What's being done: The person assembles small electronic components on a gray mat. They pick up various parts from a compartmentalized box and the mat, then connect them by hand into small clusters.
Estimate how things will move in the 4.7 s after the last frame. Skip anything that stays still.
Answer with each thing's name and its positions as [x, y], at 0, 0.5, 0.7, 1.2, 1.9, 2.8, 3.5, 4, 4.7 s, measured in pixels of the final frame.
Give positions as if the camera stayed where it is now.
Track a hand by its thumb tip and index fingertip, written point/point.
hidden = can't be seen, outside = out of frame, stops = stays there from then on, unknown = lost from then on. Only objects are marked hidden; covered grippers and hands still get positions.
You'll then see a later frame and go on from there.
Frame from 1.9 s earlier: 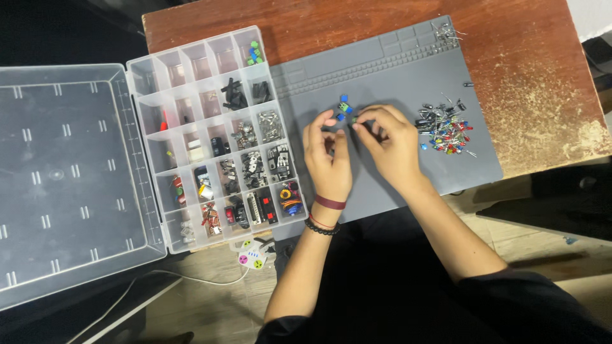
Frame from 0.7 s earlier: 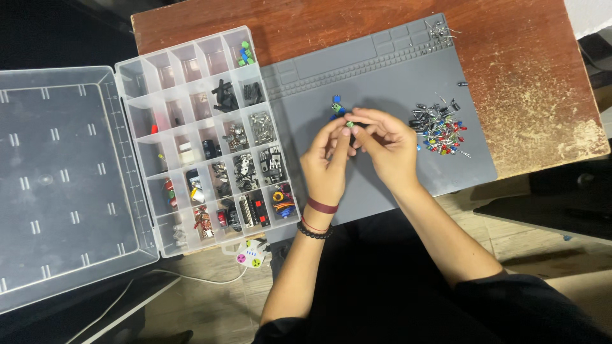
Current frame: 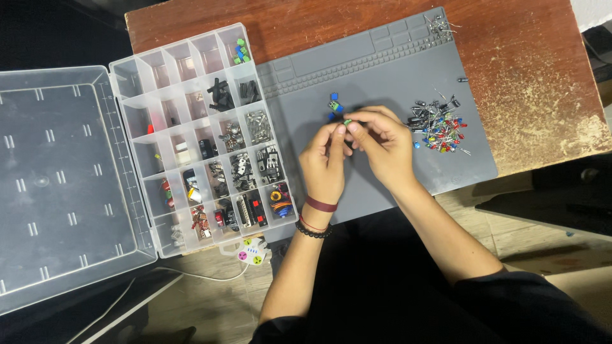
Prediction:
green terminal block: [347, 123] [346, 130] [343, 127] [343, 126] [341, 139] [353, 119] [343, 122] [352, 120] [343, 125]
left hand: [339, 129]/[349, 128] [334, 128]/[345, 142] [331, 127]/[343, 134] [345, 131]/[343, 127] [340, 137]/[339, 139] [339, 133]/[340, 121] [338, 126]/[343, 117] [338, 127]/[341, 116] [332, 127]/[341, 122]
right hand: [351, 123]/[347, 115] [351, 133]/[345, 122] [347, 131]/[343, 117] [341, 133]/[344, 116] [328, 148]/[330, 130] [351, 123]/[354, 108] [351, 124]/[352, 112] [355, 122]/[351, 117] [346, 128]/[347, 116]

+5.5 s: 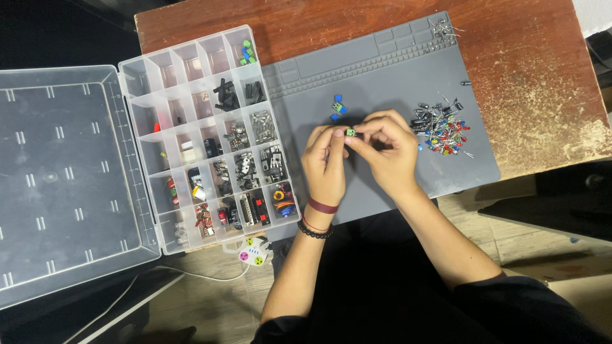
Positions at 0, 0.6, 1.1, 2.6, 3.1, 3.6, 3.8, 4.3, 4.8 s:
green terminal block: [350, 132] hidden hidden hidden [349, 129] [351, 124] [343, 128] [287, 71] [239, 51]
left hand: [337, 130]/[350, 129] [347, 136]/[347, 129] [356, 134]/[356, 119] [349, 130]/[351, 118] [350, 133]/[344, 119] [347, 133]/[347, 121] [330, 128]/[340, 124] [338, 137]/[345, 134] [344, 137]/[350, 136]
right hand: [346, 135]/[356, 126] [346, 134]/[346, 126] [360, 126]/[357, 124] [356, 124]/[356, 148] [357, 122]/[352, 136] [357, 125]/[354, 119] [341, 138]/[337, 122] [277, 78]/[281, 82] [256, 67]/[248, 50]

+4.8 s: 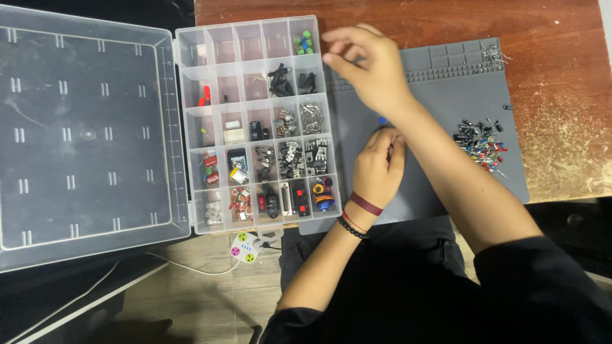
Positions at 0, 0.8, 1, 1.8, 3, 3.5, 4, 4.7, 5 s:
left hand: [398, 141]/[403, 141] [376, 129]/[381, 123] [377, 127]/[383, 123] [405, 135]/[409, 127] [405, 134]/[409, 126] [400, 135]/[401, 131] [395, 141]/[398, 139] [405, 135]/[409, 127] [400, 130]/[405, 133]
right hand: [327, 57]/[325, 39] [392, 136]/[387, 114] [396, 133]/[391, 126] [407, 128]/[410, 125] [414, 124]/[412, 130] [409, 130]/[408, 124] [408, 135]/[404, 127] [410, 129]/[410, 134] [404, 135]/[404, 123]

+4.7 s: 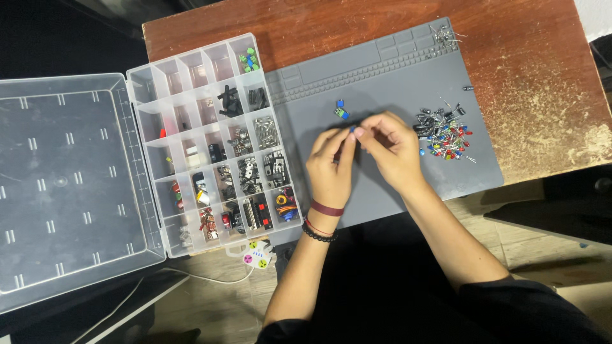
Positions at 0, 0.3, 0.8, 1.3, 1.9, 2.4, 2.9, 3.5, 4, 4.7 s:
blue terminal block: [353, 129] [348, 132] [354, 125] [345, 130] [359, 126] [354, 129] [349, 135] [260, 68] hidden hidden
left hand: [350, 135]/[353, 127] [342, 132]/[350, 133] [347, 135]/[349, 122] [341, 133]/[349, 125] [349, 133]/[349, 121] [353, 134]/[351, 127] [340, 131]/[347, 136] [339, 136]/[343, 148] [338, 134]/[349, 142] [332, 130]/[341, 134]
right hand: [357, 128]/[359, 132] [349, 136]/[347, 124] [358, 127]/[356, 124] [357, 129]/[356, 123] [364, 124]/[358, 123] [358, 125]/[355, 135] [350, 136]/[349, 129] [262, 72]/[258, 68] [285, 57]/[280, 45] [350, 121]/[349, 113]

